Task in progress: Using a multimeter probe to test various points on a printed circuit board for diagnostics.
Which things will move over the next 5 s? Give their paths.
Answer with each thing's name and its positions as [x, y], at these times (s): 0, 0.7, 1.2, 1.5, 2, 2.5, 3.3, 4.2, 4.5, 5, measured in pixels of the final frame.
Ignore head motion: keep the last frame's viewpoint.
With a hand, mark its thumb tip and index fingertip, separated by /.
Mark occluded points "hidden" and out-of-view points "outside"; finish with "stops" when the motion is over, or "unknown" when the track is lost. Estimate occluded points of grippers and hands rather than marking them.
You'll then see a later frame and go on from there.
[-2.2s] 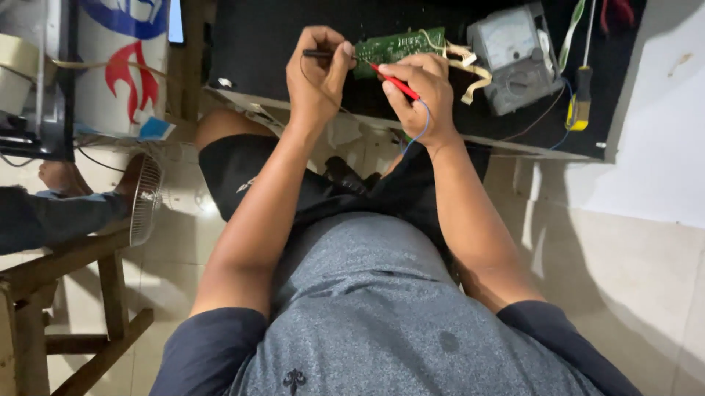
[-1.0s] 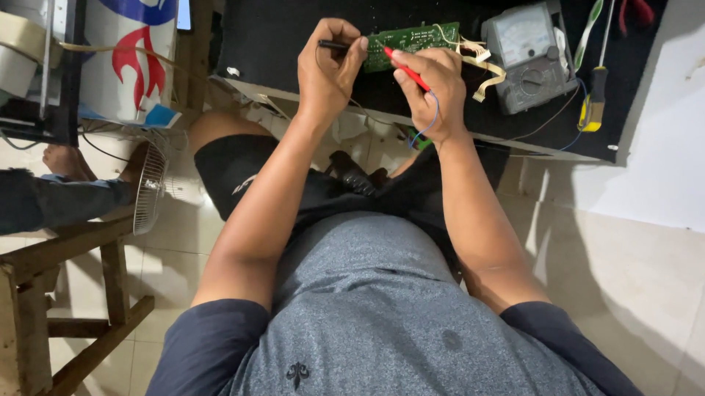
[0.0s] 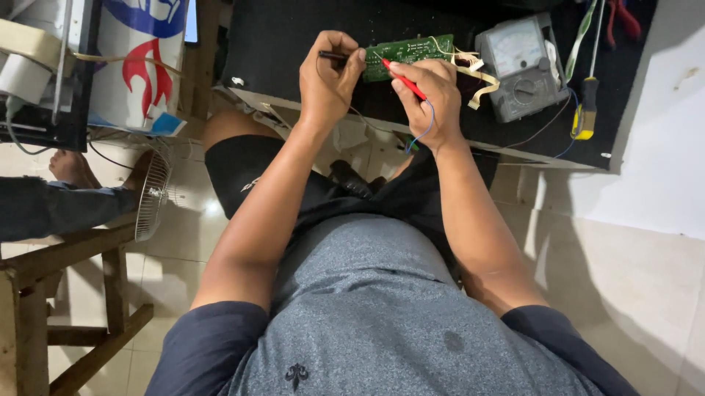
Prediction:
right hand: [396, 79]/[391, 67] [397, 80]/[393, 69] [397, 81]/[393, 70] [397, 82]/[393, 69] [397, 81]/[392, 68] [397, 83]/[393, 70] [398, 86]/[394, 76] stops

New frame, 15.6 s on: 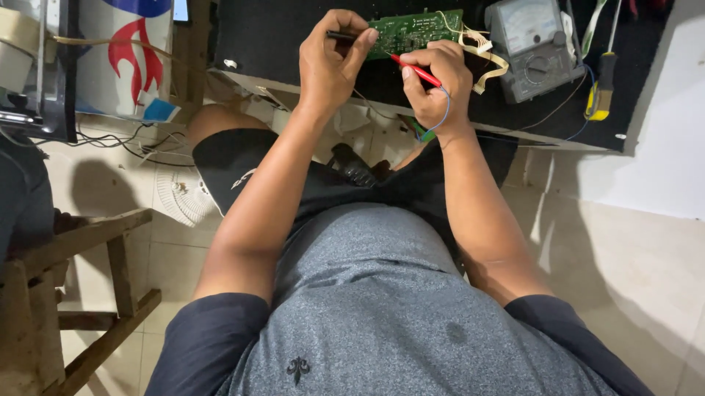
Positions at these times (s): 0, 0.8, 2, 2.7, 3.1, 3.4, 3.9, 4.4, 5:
red multimeter probe: [419, 72] [418, 72] [420, 71] [419, 72] [418, 74] [418, 72] [417, 74] [418, 74] [422, 56]
right hand: [408, 68]/[405, 62] [407, 67]/[404, 63] [406, 66]/[402, 62] [405, 67]/[402, 64] [403, 68]/[401, 66] [404, 66]/[401, 64] [403, 68]/[401, 66] [406, 67]/[403, 63] [412, 53]/[410, 40]

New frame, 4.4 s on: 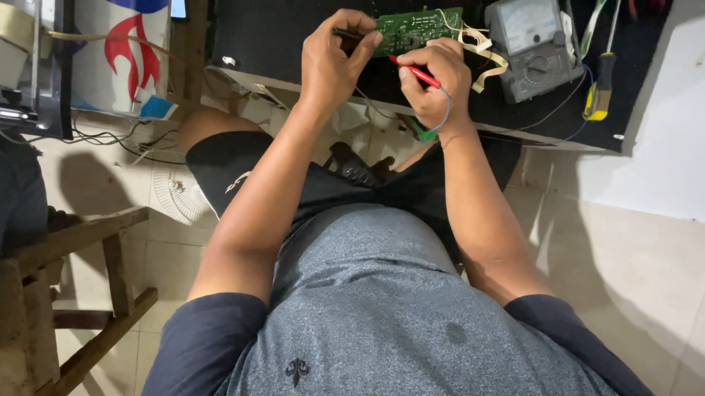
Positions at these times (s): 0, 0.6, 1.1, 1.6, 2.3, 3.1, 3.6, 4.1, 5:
red multimeter probe: [419, 74] [422, 56] [423, 55] [422, 64] [422, 69] stops
left hand: [377, 35]/[372, 30] [376, 37]/[373, 33] [369, 32]/[371, 13] [376, 37]/[381, 26] [372, 37]/[376, 27] [373, 43]/[372, 43] stops
right hand: [406, 67]/[403, 62] [413, 53]/[411, 40] [411, 52]/[410, 38] [410, 61]/[410, 49] [411, 65]/[410, 58] [411, 67]/[409, 64] stops

